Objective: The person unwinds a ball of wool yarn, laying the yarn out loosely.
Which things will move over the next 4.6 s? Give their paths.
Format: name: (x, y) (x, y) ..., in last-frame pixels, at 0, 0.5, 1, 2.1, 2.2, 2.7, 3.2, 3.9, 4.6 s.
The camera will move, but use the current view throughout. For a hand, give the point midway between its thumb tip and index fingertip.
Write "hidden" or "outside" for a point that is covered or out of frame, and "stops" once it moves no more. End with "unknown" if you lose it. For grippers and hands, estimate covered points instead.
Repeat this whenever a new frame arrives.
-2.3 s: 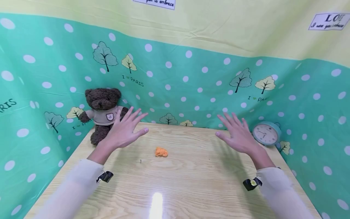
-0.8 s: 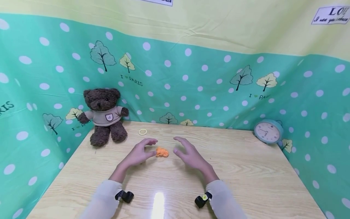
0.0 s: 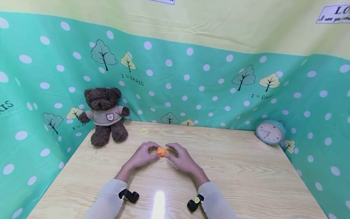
orange ball of wool yarn: (162, 152) (162, 151) (163, 150) (164, 151) (165, 151) (168, 150) (166, 145) (160, 141) (159, 141)
left hand: (158, 153) (156, 153) (159, 153) (161, 153) (161, 152) (163, 151) (161, 147) (155, 143) (154, 143)
right hand: (163, 151) (162, 153) (161, 153) (166, 151) (168, 150) (180, 147) (192, 146) (207, 145) (224, 143)

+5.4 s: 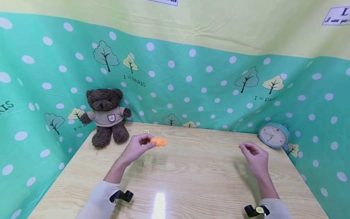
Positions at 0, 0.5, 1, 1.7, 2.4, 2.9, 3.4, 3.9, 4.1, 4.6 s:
orange ball of wool yarn: (159, 142) (159, 143) (158, 143) (156, 141) (153, 140) (150, 138) (154, 141) (158, 144) stops
left hand: (153, 144) (153, 145) (152, 145) (149, 143) (147, 142) (144, 140) (148, 143) (152, 146) stops
right hand: (241, 146) (250, 147) (260, 148) (275, 150) (287, 156) (291, 162) (286, 164) (289, 165) (289, 164) (254, 148)

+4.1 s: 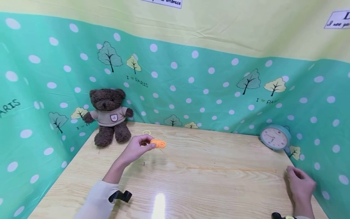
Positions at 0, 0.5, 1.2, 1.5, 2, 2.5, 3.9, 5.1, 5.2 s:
right hand: (291, 166) (256, 149) (208, 145) (196, 144) (176, 150) (166, 156) (186, 143) (208, 138) (210, 139)

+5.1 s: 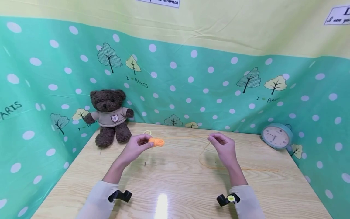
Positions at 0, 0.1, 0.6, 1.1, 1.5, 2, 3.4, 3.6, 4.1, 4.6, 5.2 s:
right hand: (208, 137) (209, 138) (220, 141) (227, 143) (231, 143) (238, 144) (258, 148) (261, 148) (275, 150) (282, 153) (282, 158)

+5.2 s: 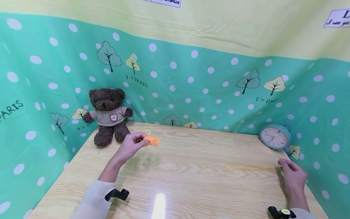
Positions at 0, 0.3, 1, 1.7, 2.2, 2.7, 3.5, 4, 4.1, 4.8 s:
right hand: (281, 159) (278, 161) (275, 160) (239, 140) (219, 136) (197, 137) (170, 152) (165, 157) (165, 157) (181, 146)

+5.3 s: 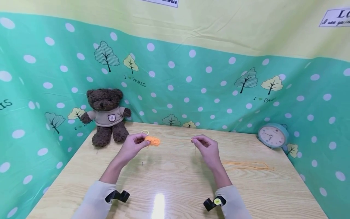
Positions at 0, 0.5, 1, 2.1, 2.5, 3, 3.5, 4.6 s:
right hand: (191, 140) (202, 136) (207, 136) (229, 137) (236, 136) (246, 135) (253, 140) (275, 143)

